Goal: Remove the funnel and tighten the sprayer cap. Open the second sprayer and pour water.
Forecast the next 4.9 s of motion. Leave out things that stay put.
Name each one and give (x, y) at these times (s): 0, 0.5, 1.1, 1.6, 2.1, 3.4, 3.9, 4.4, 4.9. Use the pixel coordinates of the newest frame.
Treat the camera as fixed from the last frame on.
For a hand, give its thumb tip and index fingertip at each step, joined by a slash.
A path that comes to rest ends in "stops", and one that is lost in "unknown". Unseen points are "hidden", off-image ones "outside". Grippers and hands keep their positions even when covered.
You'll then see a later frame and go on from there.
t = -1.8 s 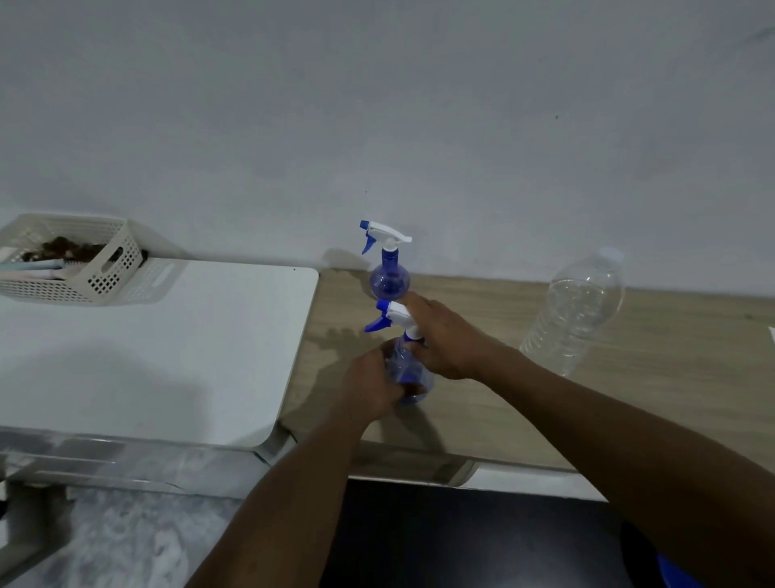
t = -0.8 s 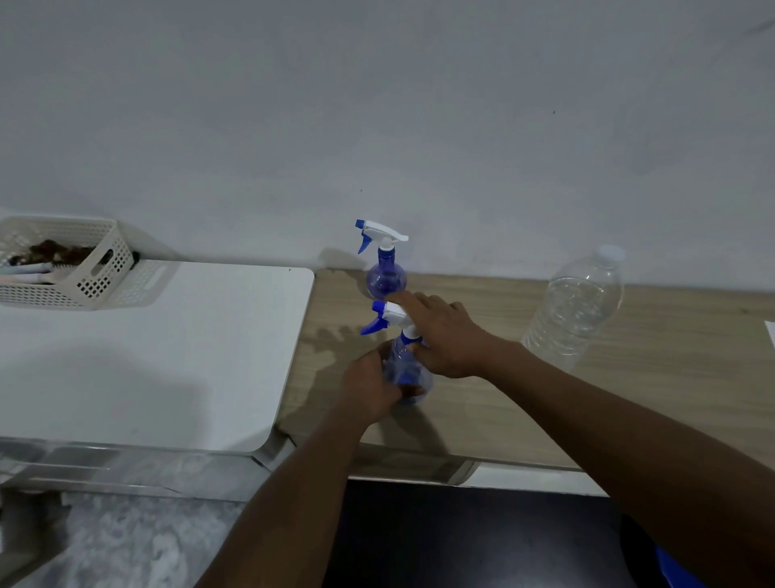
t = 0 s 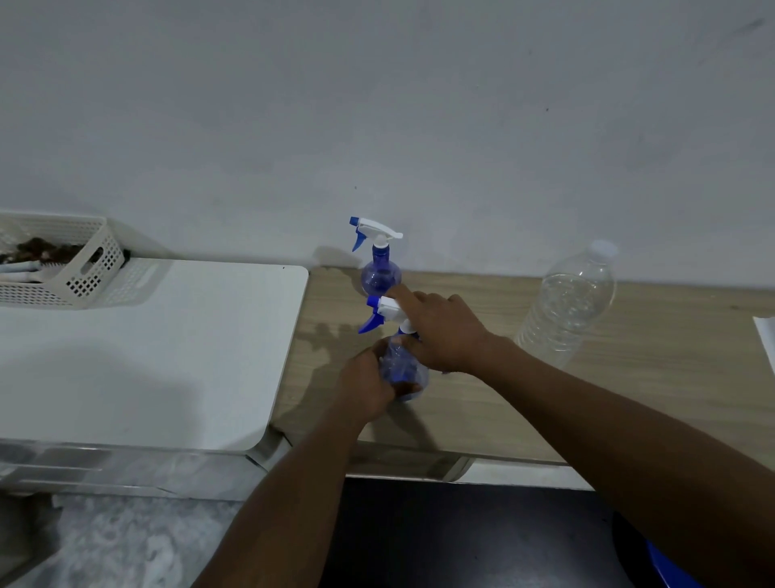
translucent blue cone-shaped spray bottle: (403, 369) (403, 367) (406, 360) (404, 364) (406, 363) (412, 352) stops
white and blue trigger spray head with tube: (389, 312) (388, 316) (467, 250) (463, 399) stops
large clear plastic water bottle: (568, 306) (568, 306) (568, 306) (568, 306) (568, 306) (580, 320) (586, 316) stops
small white bottle cap: (604, 250) (604, 250) (604, 250) (604, 250) (604, 250) (610, 243) (622, 242) (663, 211) (566, 389)
left hand: (413, 390)/(402, 354) (417, 384)/(396, 344) (421, 390)/(403, 345) (420, 392)/(401, 348) (435, 381)/(407, 341) (618, 326)/(561, 266) (623, 323)/(559, 263) (617, 324)/(561, 263) (613, 325)/(558, 261)
right hand: (394, 339)/(388, 290) (406, 339)/(395, 312) (482, 266)/(478, 253) (475, 429)/(476, 386) (474, 383)/(471, 359) (585, 248)/(604, 234) (606, 259)/(588, 235) (646, 218)/(641, 200) (563, 390)/(561, 381)

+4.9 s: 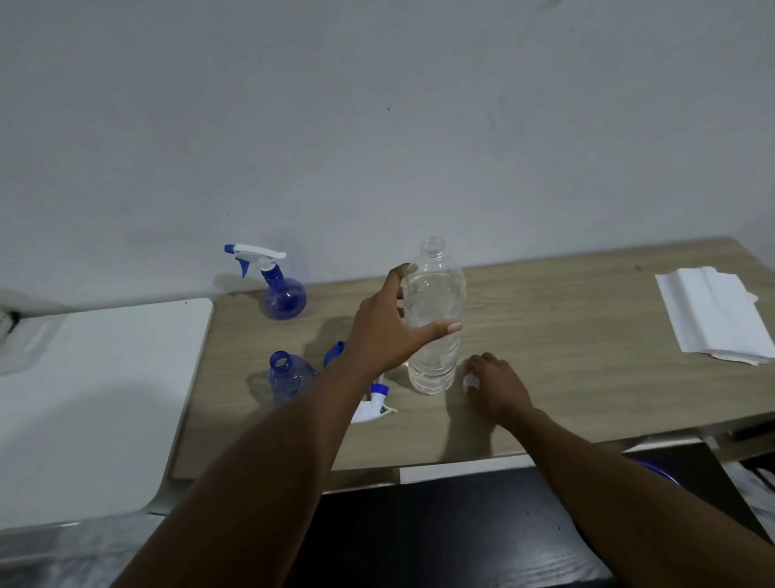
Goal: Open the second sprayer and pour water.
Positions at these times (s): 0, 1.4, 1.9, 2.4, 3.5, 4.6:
translucent blue cone-shaped spray bottle: (289, 377) (292, 388) (294, 386) (292, 383) (292, 381) (272, 383)
large clear plastic water bottle: (434, 318) (346, 362) (332, 378) (373, 341) (395, 329) (391, 321)
small white bottle cap: (471, 382) hidden hidden (444, 389) stops
left hand: (463, 326)/(416, 264) (309, 399)/(295, 364) (314, 396)/(297, 364) (312, 391)/(294, 358) (312, 388)/(295, 355) (291, 392)/(274, 359)
right hand: (469, 383)/(468, 374) (370, 357)/(379, 299) (366, 371)/(374, 312) (392, 338)/(437, 291) (399, 370)/(447, 330) (326, 361)/(335, 327)

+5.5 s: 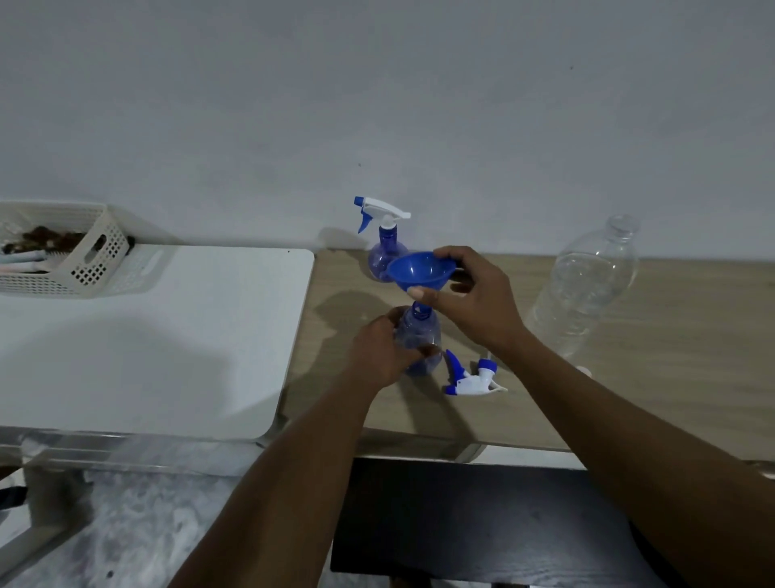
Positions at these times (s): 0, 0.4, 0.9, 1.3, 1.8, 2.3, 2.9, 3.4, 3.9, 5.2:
translucent blue cone-shaped spray bottle: (419, 339) (423, 347) (432, 343) stops
blue plastic funnel: (420, 273) (427, 294) (445, 290) stops
large clear plastic water bottle: (582, 290) (582, 290) (582, 290) (576, 296) (571, 311) (594, 318) (600, 314) (602, 310) (602, 309) (574, 286)
left hand: (437, 347)/(419, 319) (436, 348)/(424, 327) (452, 350)/(434, 322) (454, 349)/(437, 322) stops
right hand: (414, 293)/(434, 256) (420, 329)/(443, 271) (581, 323)/(647, 320) (529, 306)/(586, 276) (542, 332)/(545, 277) (562, 339)/(575, 287) (564, 334)/(572, 285) (568, 330)/(583, 283) (570, 328)/(579, 279) (545, 309)/(571, 261)

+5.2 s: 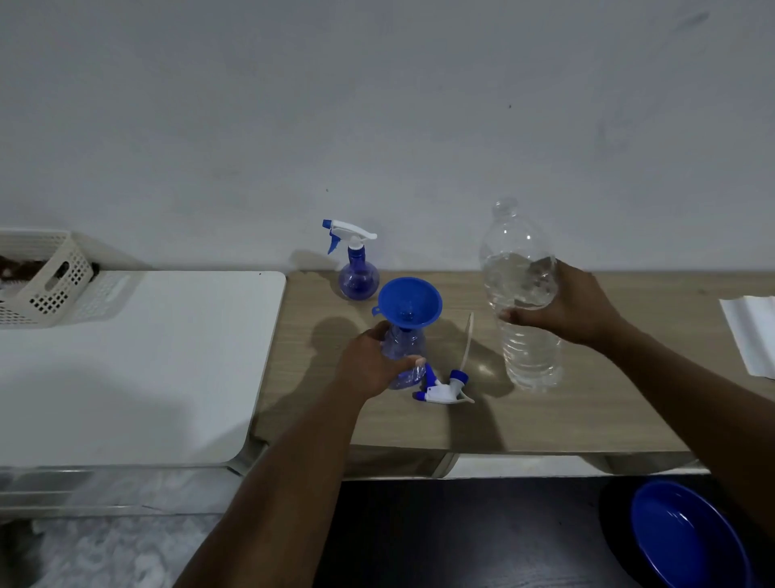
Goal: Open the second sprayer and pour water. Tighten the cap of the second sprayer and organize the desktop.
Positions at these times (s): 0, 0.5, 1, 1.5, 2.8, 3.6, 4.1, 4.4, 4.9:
translucent blue cone-shaped spray bottle: (404, 355) (404, 354) (404, 354) (403, 354) (403, 357) (394, 351) (355, 350) (344, 352) (353, 348)
blue plastic funnel: (409, 303) (409, 303) (409, 303) (409, 303) (403, 298) (405, 283) (383, 328) (372, 353) (393, 357)
left hand: (421, 359)/(406, 332) (421, 359)/(405, 335) (420, 361)/(403, 336) (420, 360)/(404, 335) (423, 354)/(403, 340) (413, 359)/(400, 333) (374, 358)/(354, 329) (364, 361)/(342, 330) (369, 357)/(353, 331)
right hand: (499, 317)/(521, 273) (488, 310)/(532, 286) (485, 324)/(534, 291) (484, 335)/(539, 293) (379, 323)/(413, 251) (398, 310)/(403, 262) (385, 339)/(413, 319) (381, 370)/(407, 344) (428, 396)/(447, 364)

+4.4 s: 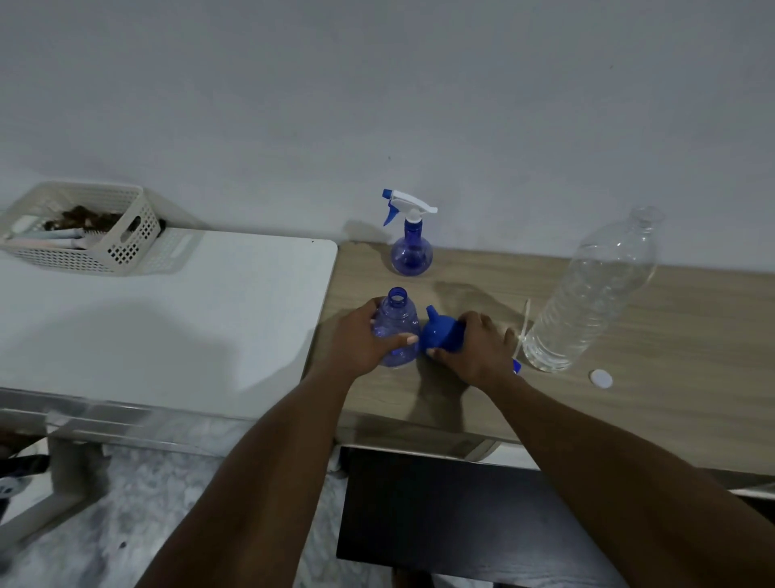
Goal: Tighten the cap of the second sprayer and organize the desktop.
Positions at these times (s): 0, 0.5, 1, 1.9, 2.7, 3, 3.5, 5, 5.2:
translucent blue cone-shaped spray bottle: (396, 327) (406, 324) (415, 327) (440, 329) (443, 334) (444, 334) (443, 335) (451, 344) (451, 342)
white and blue trigger spray head with tube: (515, 364) (496, 374) (500, 374) (555, 184) (497, 272) (467, 266) (450, 271) (462, 283) (465, 285)
blue plastic funnel: (442, 332) (495, 341) stops
left hand: (416, 339)/(395, 305) (421, 335)/(407, 306) (432, 337)/(418, 306) (454, 337)/(444, 310) (460, 342)/(446, 310) (461, 344)/(445, 311) (464, 342)/(446, 312) (467, 346)/(454, 325) (471, 346)/(452, 316)
right hand: (431, 349)/(459, 325) (478, 380)/(500, 350) (485, 384)/(494, 363) (517, 158)/(497, 206) (447, 253)/(463, 282) (450, 257)/(454, 273) (445, 305)/(446, 275) (437, 313)/(460, 282) (454, 314)/(459, 286)

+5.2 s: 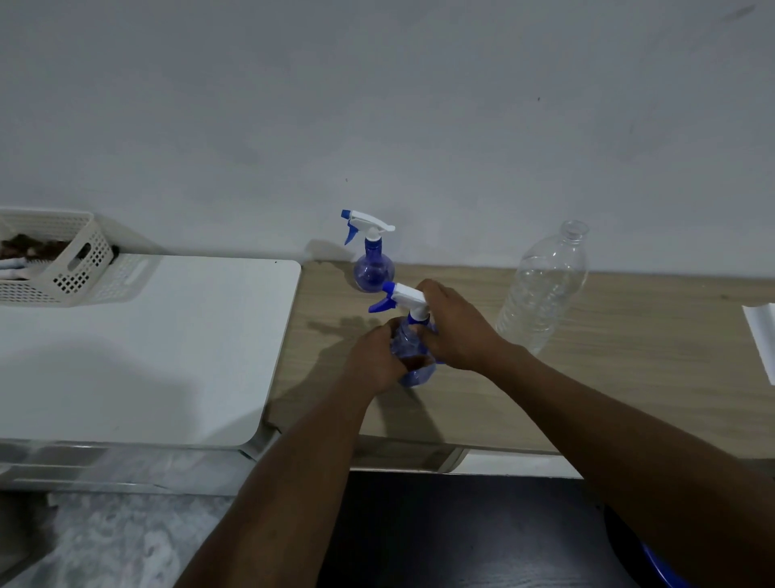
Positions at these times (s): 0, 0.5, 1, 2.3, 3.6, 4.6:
translucent blue cone-shaped spray bottle: (413, 354) (413, 355) (411, 357) (448, 396) (510, 446) (433, 268)
white and blue trigger spray head with tube: (406, 298) (405, 301) (404, 297) (434, 293) (441, 356) (427, 214)
left hand: (431, 357)/(413, 329) (432, 358)/(412, 334) (430, 362)/(411, 335) (454, 390)/(448, 360) (347, 349)/(339, 338) (365, 283)/(360, 273)
right hand: (413, 327)/(415, 300) (404, 328)/(414, 297) (397, 327)/(411, 297) (411, 297)/(408, 308) (423, 368)/(434, 376) (435, 229)/(438, 216)

